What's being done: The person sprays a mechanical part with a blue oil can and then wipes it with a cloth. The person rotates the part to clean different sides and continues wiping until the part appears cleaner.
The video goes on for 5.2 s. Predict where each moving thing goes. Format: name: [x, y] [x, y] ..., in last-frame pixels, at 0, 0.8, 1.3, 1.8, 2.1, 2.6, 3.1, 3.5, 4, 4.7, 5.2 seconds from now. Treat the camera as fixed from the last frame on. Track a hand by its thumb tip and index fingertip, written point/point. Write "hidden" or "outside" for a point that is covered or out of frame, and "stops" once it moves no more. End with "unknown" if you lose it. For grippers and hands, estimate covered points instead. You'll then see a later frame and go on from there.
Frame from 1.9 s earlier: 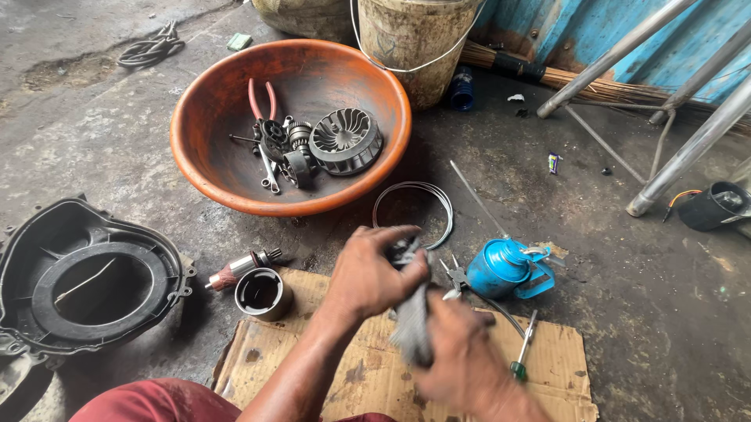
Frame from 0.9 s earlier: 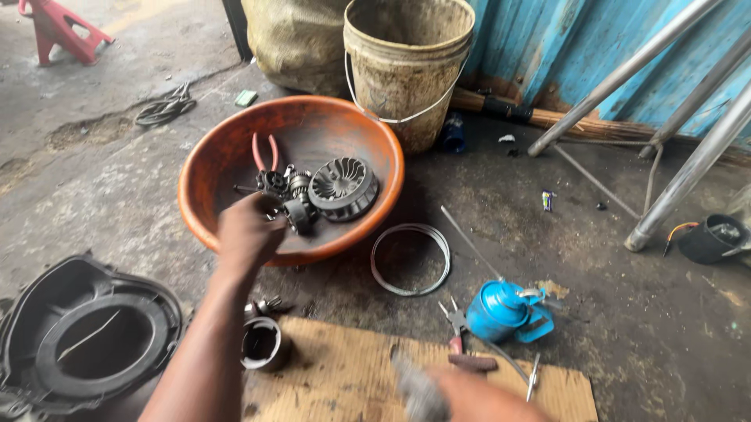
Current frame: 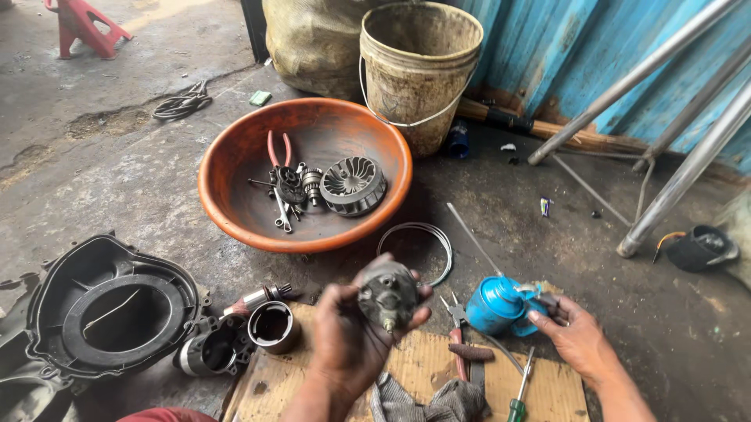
round dark metal motor end cap: [387, 298] [416, 328] [429, 341] hidden hidden hidden [457, 331] [465, 332] [461, 323] [451, 313] [439, 309]
blue oil can pump top with spout and handle: [508, 293] [527, 280] [525, 281] [519, 283] [527, 279] [542, 270] [602, 256] [482, 275] [502, 262] [501, 276] [483, 272]
blue oil can body: [490, 311] [503, 303] [502, 301] [511, 299] [527, 297] [533, 299] [505, 301] stops
left hand: [354, 287]/[390, 258] [403, 292]/[422, 307] [419, 313]/[438, 316] [504, 320]/[488, 262] [506, 318]/[501, 266] [517, 327]/[503, 273] [422, 307]/[453, 312] [451, 307]/[465, 289] [434, 296]/[466, 287] [415, 284]/[474, 307] [404, 280]/[454, 296]
right hand: [528, 319]/[534, 302] [542, 290]/[541, 289] [547, 294]/[539, 289] [539, 297]/[535, 291] [549, 289]/[542, 286] [564, 285]/[555, 277] [622, 274]/[608, 272] [516, 293]/[502, 288] [536, 289]/[519, 283] [529, 297]/[516, 288] [518, 297]/[507, 293]

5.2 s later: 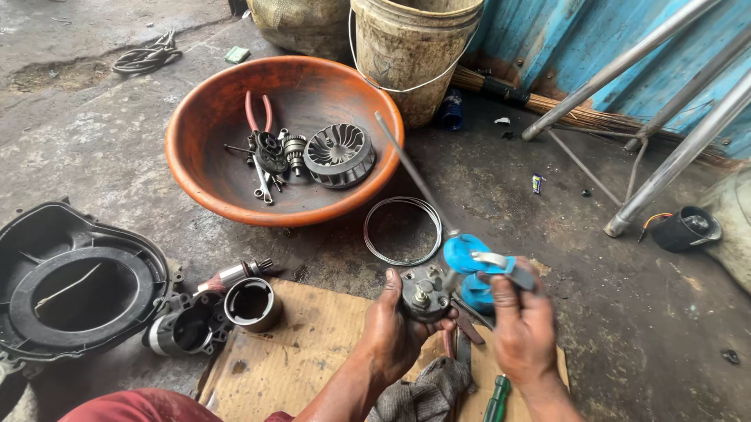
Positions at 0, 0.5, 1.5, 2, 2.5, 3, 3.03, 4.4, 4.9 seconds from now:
round dark metal motor end cap: [424, 294] [421, 288] [407, 287] [406, 287] [431, 311] [438, 317] [435, 320] [410, 289] [406, 278]
blue oil can pump top with spout and handle: [469, 256] [454, 263] [448, 258] [453, 259] [454, 265] [466, 269] [445, 276] [541, 231] [528, 251]
left hand: [389, 265]/[441, 279] [383, 266]/[416, 256] [370, 268]/[394, 260] [369, 270]/[394, 263] [388, 261]/[442, 286] [398, 258]/[451, 297] [397, 258]/[450, 297] [367, 254]/[421, 258] [359, 254]/[411, 247]
right hand: [507, 280]/[495, 276] [498, 282]/[485, 274] [476, 288]/[462, 287] [472, 294]/[459, 284] [500, 286]/[487, 278] [485, 293]/[481, 282] [484, 293]/[481, 282] [574, 259]/[549, 266] [547, 270]/[546, 265]

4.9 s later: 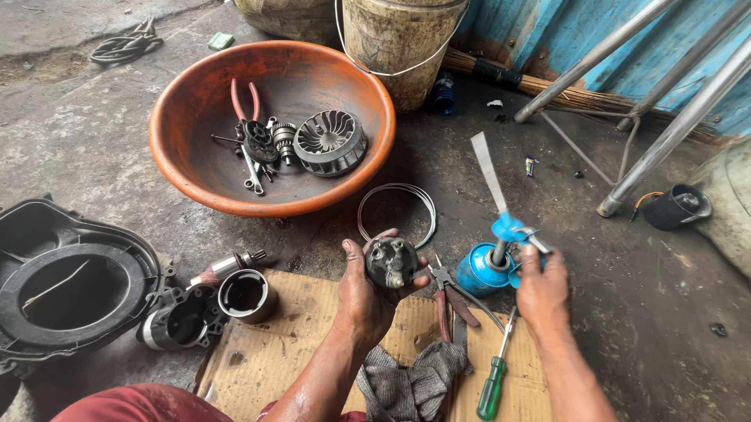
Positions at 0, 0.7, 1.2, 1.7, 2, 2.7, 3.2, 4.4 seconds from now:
round dark metal motor end cap: [391, 263] [408, 288] [419, 281] [409, 269] [401, 268] [421, 277] [427, 289] [398, 272]
blue oil can pump top with spout and handle: [510, 231] [491, 239] stops
left hand: [342, 240]/[395, 232] [408, 282]/[406, 252] [411, 270]/[427, 256] [390, 257]/[411, 244] [377, 256]/[401, 247] [408, 266]/[425, 242] [418, 279]/[424, 244] [373, 256]/[400, 251]
right hand: [529, 249]/[528, 244] [427, 280]/[423, 269] [432, 269]/[422, 269] [404, 295]/[421, 252] [404, 298]/[418, 260] [434, 275]/[431, 260] [434, 271]/[430, 270] [411, 291]/[428, 272]

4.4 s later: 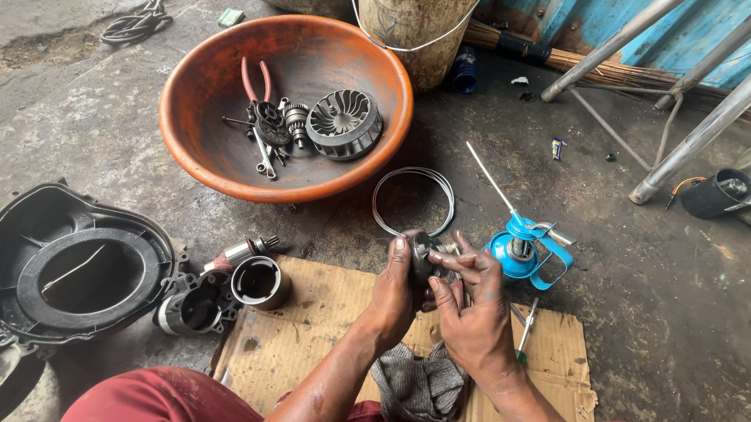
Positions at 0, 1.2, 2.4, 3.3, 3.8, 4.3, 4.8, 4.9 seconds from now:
round dark metal motor end cap: [420, 259] [405, 250] [437, 281] [410, 248] [423, 249] [440, 260] [438, 259] [431, 254]
left hand: [394, 241]/[422, 237] [364, 236]/[401, 224] [414, 237]/[455, 252] [368, 233]/[419, 227] [390, 240]/[410, 225] [439, 257]/[440, 234] [430, 254]/[435, 232] [412, 243]/[428, 229]
right hand: [434, 280]/[453, 260] [422, 281]/[426, 256] [459, 263]/[455, 262] [415, 290]/[444, 256] [430, 284]/[444, 272] [456, 277]/[456, 268] [457, 276]/[457, 268] [450, 277]/[447, 269]

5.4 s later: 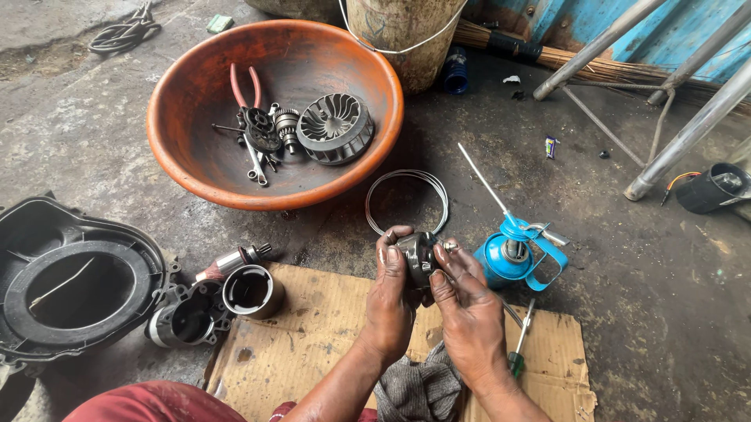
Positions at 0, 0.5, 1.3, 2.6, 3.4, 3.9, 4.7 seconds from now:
round dark metal motor end cap: [419, 259] [411, 258] [416, 265] [426, 262] [423, 262] [423, 277] [399, 257]
left hand: [391, 249]/[408, 232] [370, 235]/[415, 234] [376, 242]/[416, 243] [408, 251]/[417, 241] [397, 250]/[410, 236] [390, 246]/[423, 244] [358, 242]/[393, 234]
right hand: [435, 277]/[436, 251] [420, 291]/[424, 260] [412, 301]/[436, 254] [437, 281]/[442, 268] [440, 274]/[437, 259] [430, 281]/[426, 254] [413, 290]/[419, 271]

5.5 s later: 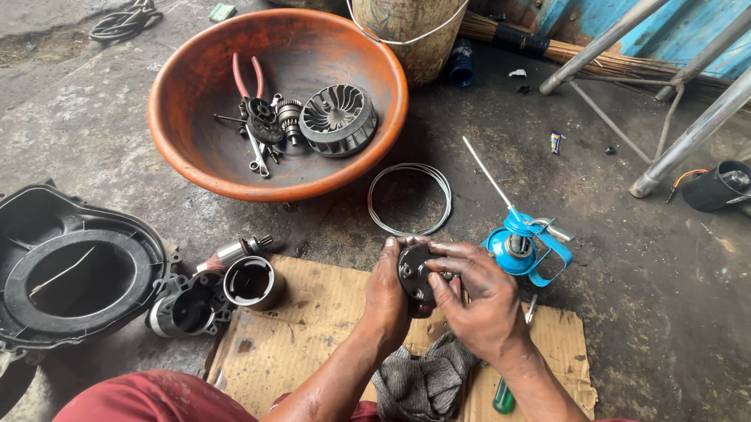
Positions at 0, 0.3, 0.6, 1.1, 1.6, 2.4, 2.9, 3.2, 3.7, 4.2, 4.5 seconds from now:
round dark metal motor end cap: [420, 272] [431, 271] [426, 267] [432, 273] [433, 286] [429, 315] [434, 311] [428, 305] [400, 259] [415, 259] [411, 259]
left hand: [386, 240]/[422, 247] [396, 245]/[423, 246] [414, 243]/[429, 237] [407, 246]/[432, 250] [411, 261]/[429, 253] [426, 258]/[455, 316] [421, 260]/[445, 310] [418, 257]/[442, 305] [368, 235]/[420, 246] [384, 246]/[429, 244] [373, 243]/[419, 253]
right hand: [432, 284]/[434, 260] [418, 297]/[435, 248] [422, 295]/[429, 268] [428, 279]/[434, 267] [447, 261]/[447, 262] [450, 313]/[447, 292] [443, 298]/[440, 285] [435, 296]/[433, 284] [417, 292]/[433, 241] [426, 274]/[430, 258] [414, 285]/[423, 261]

